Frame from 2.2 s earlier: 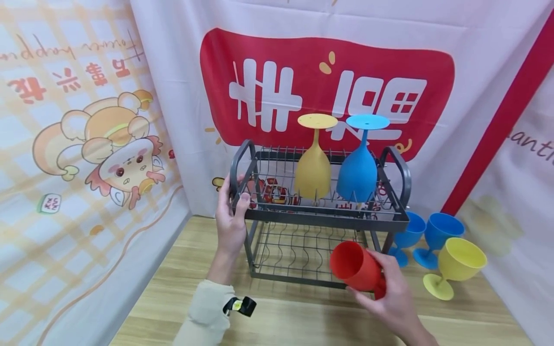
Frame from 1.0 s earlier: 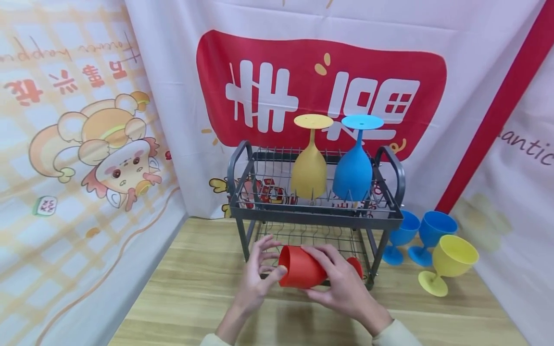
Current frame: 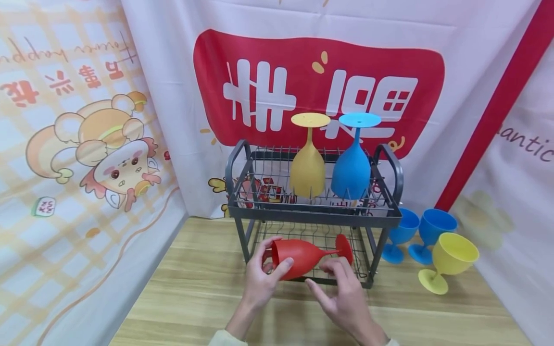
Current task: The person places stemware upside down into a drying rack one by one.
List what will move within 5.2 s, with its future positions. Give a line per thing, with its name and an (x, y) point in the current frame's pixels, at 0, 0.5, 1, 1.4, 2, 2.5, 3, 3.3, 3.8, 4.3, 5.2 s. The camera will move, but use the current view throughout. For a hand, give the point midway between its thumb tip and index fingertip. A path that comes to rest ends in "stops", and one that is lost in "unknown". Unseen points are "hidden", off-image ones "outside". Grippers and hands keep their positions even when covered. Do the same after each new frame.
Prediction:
red plastic goblet: (305, 258) (311, 260) (307, 267) (310, 269) (317, 272) (343, 272) (406, 270) (430, 263) (452, 214) (407, 176) (295, 162)
left hand: (283, 247) (294, 261) (302, 269) (294, 266) (225, 190) (229, 180) stops
right hand: (307, 272) (312, 262) (303, 263) (303, 265) (311, 267) (337, 267) (400, 264) (425, 257) (444, 209) (399, 174) (289, 161)

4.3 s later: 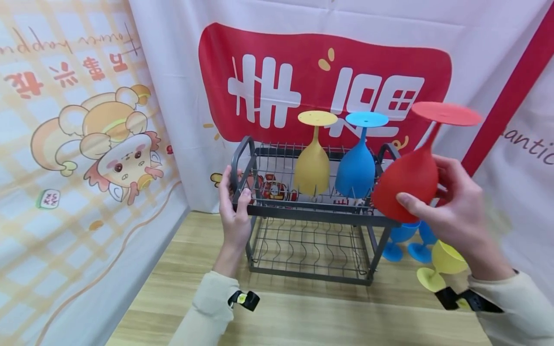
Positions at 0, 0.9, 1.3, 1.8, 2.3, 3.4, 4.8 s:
red plastic goblet: (413, 177) (301, 160) (275, 150) (265, 145) (269, 153) (263, 160) (264, 162)
right hand: (405, 175) (295, 159) (269, 151) (263, 146) (265, 155) (272, 155) (387, 248)

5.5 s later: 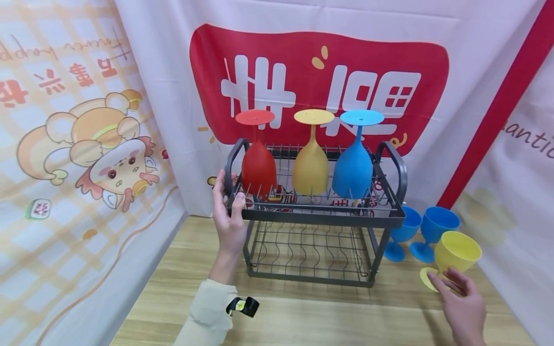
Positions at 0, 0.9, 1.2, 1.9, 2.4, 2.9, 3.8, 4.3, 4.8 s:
yellow plastic goblet: (454, 257) (453, 257) (452, 257) (450, 265) (420, 266) (384, 265) (336, 268) (332, 271) (328, 270)
left hand: (229, 181) (228, 181) (228, 181) (229, 181) (229, 181) (228, 181) (229, 182) (232, 223) (289, 247)
right hand: (433, 267) (448, 254) (447, 255) (445, 263) (416, 262) (380, 261) (330, 265) (324, 268) (317, 268)

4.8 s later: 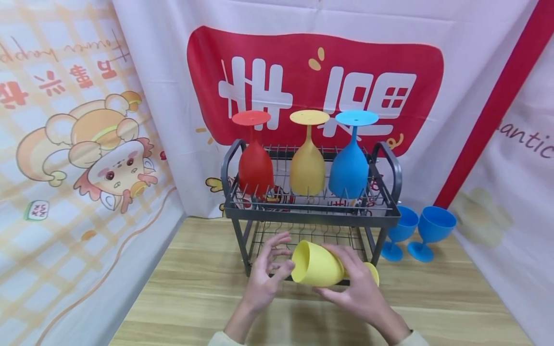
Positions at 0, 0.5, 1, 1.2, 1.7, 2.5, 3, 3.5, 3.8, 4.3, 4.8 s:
yellow plastic goblet: (322, 267) (319, 269) (316, 270) (314, 264) (316, 261) (315, 276) (316, 280) (319, 282) (327, 265) (340, 242) (341, 239)
left hand: (287, 246) (299, 255) (300, 260) (292, 256) (295, 266) (310, 282) (254, 257) (245, 254) stops
right hand: (314, 267) (310, 270) (311, 272) (317, 279) (319, 268) (309, 275) (311, 278) (314, 279) (322, 264) (336, 239) (339, 234)

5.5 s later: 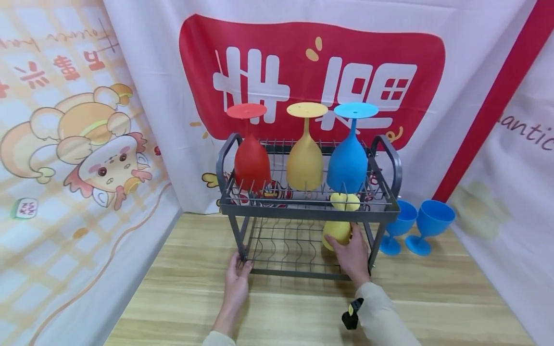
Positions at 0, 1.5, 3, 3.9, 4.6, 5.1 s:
blue plastic goblet: (400, 222) (400, 222) (400, 222) (397, 224) (404, 235) (406, 257)
right hand: (334, 225) (383, 263) (399, 225) (396, 222) (404, 232) (405, 251)

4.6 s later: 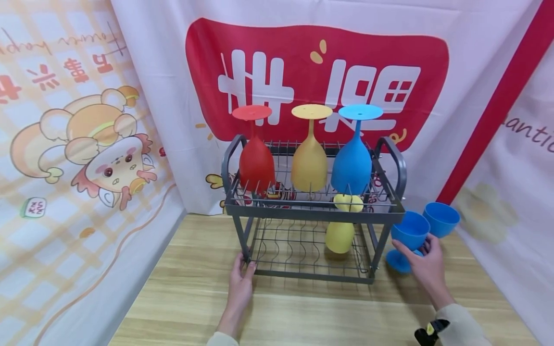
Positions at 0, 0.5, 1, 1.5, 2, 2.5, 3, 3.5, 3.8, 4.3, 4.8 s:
blue plastic goblet: (409, 236) (411, 258) (386, 269) (348, 276) (331, 275) (330, 276) (321, 276) (314, 268) (315, 262) (315, 268) (315, 272)
right hand: (408, 234) (409, 253) (382, 266) (342, 273) (319, 273) (317, 273) (311, 274) (313, 275) (315, 277) (314, 267) (310, 270)

